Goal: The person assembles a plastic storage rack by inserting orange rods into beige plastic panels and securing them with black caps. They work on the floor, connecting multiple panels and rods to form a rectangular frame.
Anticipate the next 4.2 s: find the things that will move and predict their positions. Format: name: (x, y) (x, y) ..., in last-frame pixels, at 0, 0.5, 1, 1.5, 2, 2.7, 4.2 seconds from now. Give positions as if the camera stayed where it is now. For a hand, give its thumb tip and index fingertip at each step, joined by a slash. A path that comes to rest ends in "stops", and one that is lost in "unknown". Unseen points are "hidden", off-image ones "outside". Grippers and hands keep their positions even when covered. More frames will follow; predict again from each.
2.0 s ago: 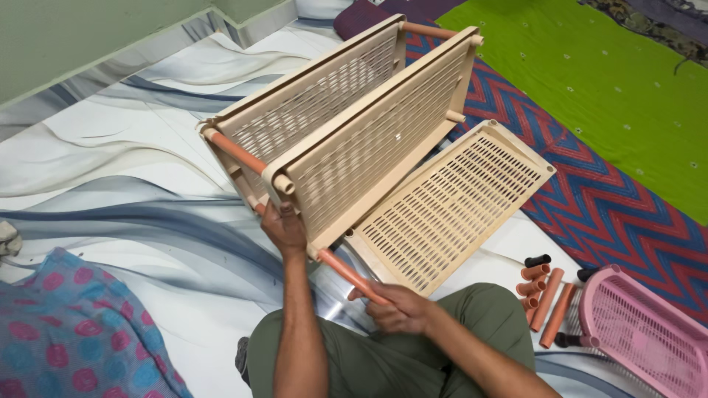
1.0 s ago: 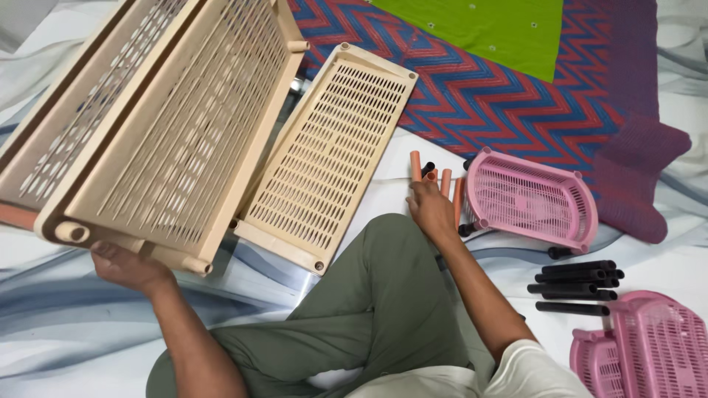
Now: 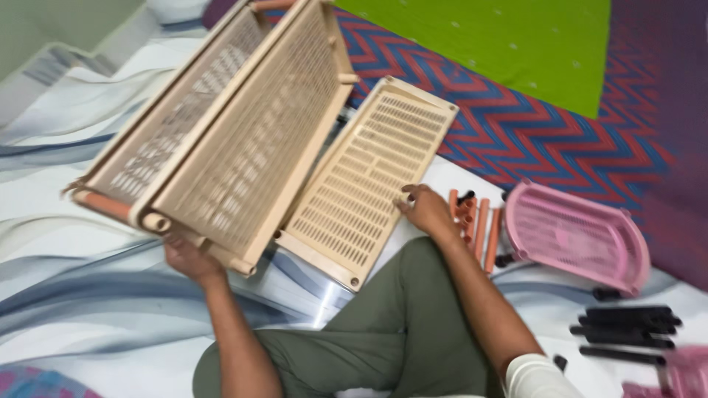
beige plastic rack frame: (227, 133) (236, 148) (283, 149) (292, 165) (296, 168) (291, 161) (317, 168)
orange plastic rod: (106, 205) (150, 212) (264, 214) (273, 241) (274, 232) (295, 215) (336, 225)
orange plastic rod: hidden hidden (298, 262) (321, 283) (315, 276) (328, 271) (360, 268)
left hand: (171, 238)/(182, 221) (221, 226)/(226, 231) (296, 231)/(309, 231) (340, 250)/(329, 219) (337, 238)/(318, 225) (358, 218)/(328, 206) (394, 219)/(371, 213)
right hand: (397, 203)/(406, 190) (303, 257)/(304, 232) (329, 251)/(332, 241) (350, 256)/(353, 252) (353, 254)/(357, 250) (353, 231)/(367, 219) (385, 217)/(391, 199)

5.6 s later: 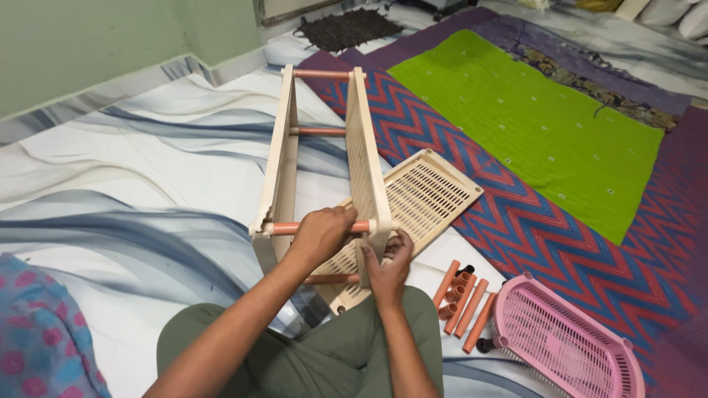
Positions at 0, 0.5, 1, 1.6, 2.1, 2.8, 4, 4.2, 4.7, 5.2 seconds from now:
beige plastic rack frame: (323, 182) (315, 185) (303, 188) (306, 187) (308, 187) (317, 190) (313, 194) (313, 199) (309, 198) (307, 199)
orange plastic rod: (320, 228) (311, 231) (300, 245) (326, 221) (321, 207) (337, 216) (333, 201) (326, 202) stops
orange plastic rod: (330, 279) (316, 285) (303, 293) (308, 284) (311, 285) (325, 290) (323, 291) (320, 294) (321, 294) (315, 296)
left hand: (353, 234)/(343, 224) (313, 235)/(316, 220) (269, 257)/(255, 243) (282, 238)/(267, 227) (281, 229)/(266, 214) (294, 238)/(277, 229) (289, 229)/(272, 209) (281, 230)/(262, 203) (278, 230)/(260, 212) (273, 231)/(252, 214)
right hand: (365, 245)/(397, 229) (319, 244)/(330, 220) (285, 269)/(297, 268) (312, 230)/(312, 221) (313, 230)/(323, 197) (330, 222)/(339, 211) (323, 218)/(324, 210) (311, 227)/(310, 218) (322, 205)/(322, 199) (319, 204)/(308, 180)

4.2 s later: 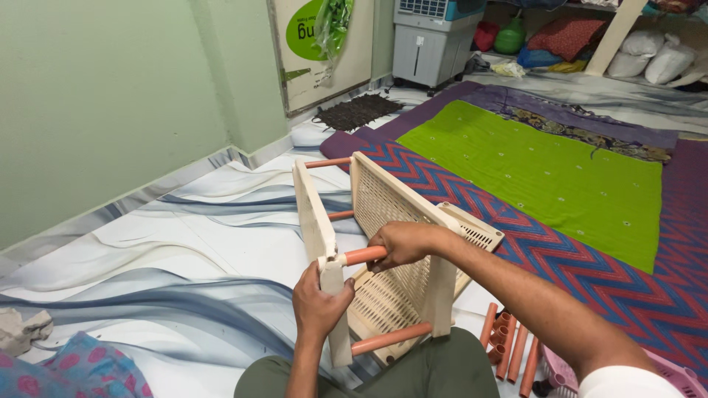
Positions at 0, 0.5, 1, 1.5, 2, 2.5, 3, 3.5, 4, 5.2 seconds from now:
beige plastic rack frame: (374, 249) (368, 249) (368, 250) (357, 245) (349, 247) (346, 247) (348, 247) (350, 244) (349, 250) (342, 248)
orange plastic rod: (385, 251) (379, 254) (381, 250) (378, 271) (373, 281) (375, 281) (369, 287) (374, 289) (369, 293) (372, 256)
orange plastic rod: (392, 337) (390, 338) (386, 340) (375, 347) (373, 345) (362, 350) (362, 349) (371, 347) (361, 353) (363, 353)
left hand: (350, 279)/(331, 257) (346, 280)/(328, 265) (341, 282)/(320, 268) (334, 307)/(309, 298) (387, 291)/(386, 282) (406, 301)/(378, 291) (398, 304)/(382, 286) (382, 299)/(385, 291) (391, 310)/(380, 302) (374, 262)/(373, 262)
right hand: (375, 275)/(371, 267) (378, 255)/(378, 250) (379, 254)/(367, 233) (408, 279)/(420, 269) (397, 293)/(410, 283) (395, 302)/(407, 289) (392, 304)/(405, 292) (393, 304)/(403, 293) (390, 308)/(404, 295) (387, 306)/(399, 297)

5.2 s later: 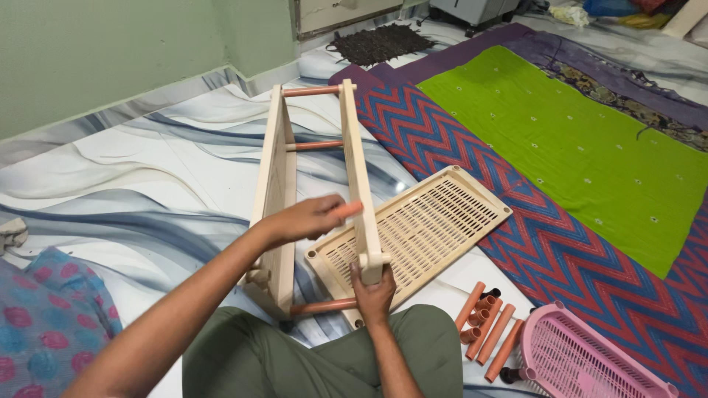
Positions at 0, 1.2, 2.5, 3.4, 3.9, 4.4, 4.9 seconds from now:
beige plastic rack frame: (315, 199) (326, 189) (326, 189) (337, 187) (342, 189) (345, 173) (347, 155)
orange plastic rod: (321, 219) (526, 313) (461, 370) stops
orange plastic rod: (324, 306) (336, 294) (336, 294) (340, 276) (344, 271) (364, 252) (365, 232)
left hand: (340, 221)/(342, 220) (419, 340)/(429, 305) (256, 282)/(228, 250) (299, 248)/(273, 228) (294, 232)/(275, 221) (303, 213)/(284, 205) (317, 232)/(275, 198)
right hand: (353, 266)/(369, 258) (501, 335)/(515, 329) (404, 281)/(431, 255) (388, 247)/(412, 227) (321, 300)/(331, 286) (343, 260)/(339, 251) (341, 240)/(329, 228)

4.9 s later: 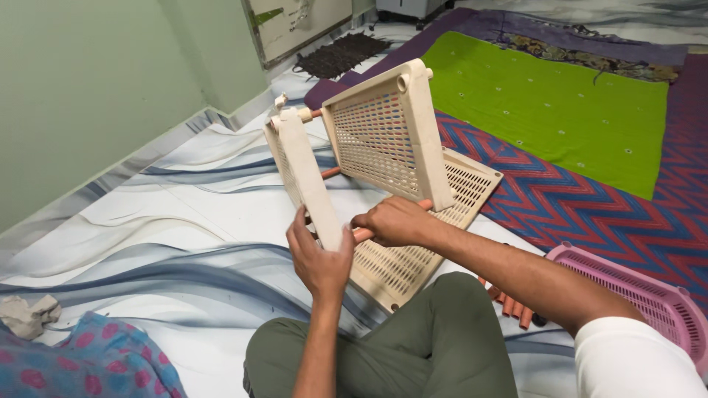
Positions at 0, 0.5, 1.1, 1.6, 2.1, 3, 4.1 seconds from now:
beige plastic rack frame: (356, 155) (351, 156) (358, 165) (365, 154) (364, 167) (322, 189) (321, 192)
orange plastic rod: (391, 221) (385, 222) (372, 236) (397, 220) (382, 242) (360, 286) (343, 279)
left hand: (351, 228)/(305, 206) (343, 224)/(303, 202) (332, 227)/(301, 201) (354, 212)/(323, 202) (346, 226)/(317, 212) (311, 261)/(284, 251) (349, 306)/(349, 281)
right hand: (371, 233)/(357, 226) (361, 229)/(354, 222) (356, 265)/(354, 264) (380, 225)/(370, 216) (367, 265)/(373, 256) (378, 296)/(383, 283) (378, 247)/(382, 241)

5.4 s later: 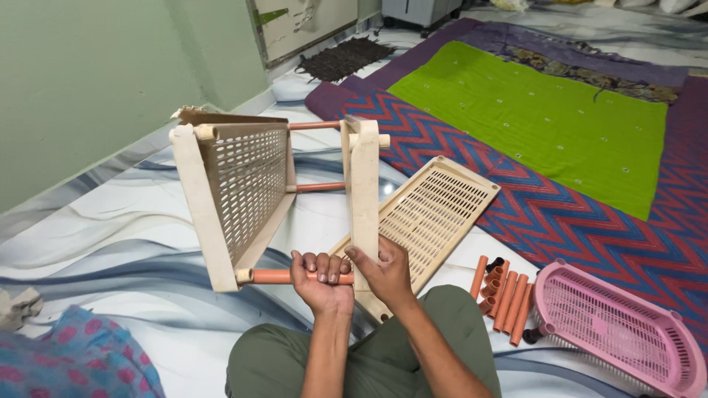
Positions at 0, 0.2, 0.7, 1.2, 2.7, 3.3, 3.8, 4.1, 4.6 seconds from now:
beige plastic rack frame: (293, 193) (294, 196) (295, 204) (291, 209) (319, 201) (315, 178) stops
orange plastic rod: (303, 276) (310, 280) (315, 294) (318, 318) (322, 371) (316, 349) (410, 287) (491, 281) (503, 253)
left hand: (293, 251)/(313, 268) (299, 268)/(321, 270) (351, 293)/(350, 289) (364, 324)/(364, 309) (331, 340)/(342, 335) (320, 316)/(330, 311) (392, 271)/(394, 264) (484, 261)/(480, 246) (476, 247)/(466, 243)
right hand: (351, 249)/(353, 250) (355, 249)/(356, 247) (360, 265)/(361, 265) (359, 282)/(359, 280) (377, 267)/(378, 260) (370, 258)/(384, 260) (434, 293)/(422, 293) (507, 315)/(499, 301) (553, 296)/(556, 291)

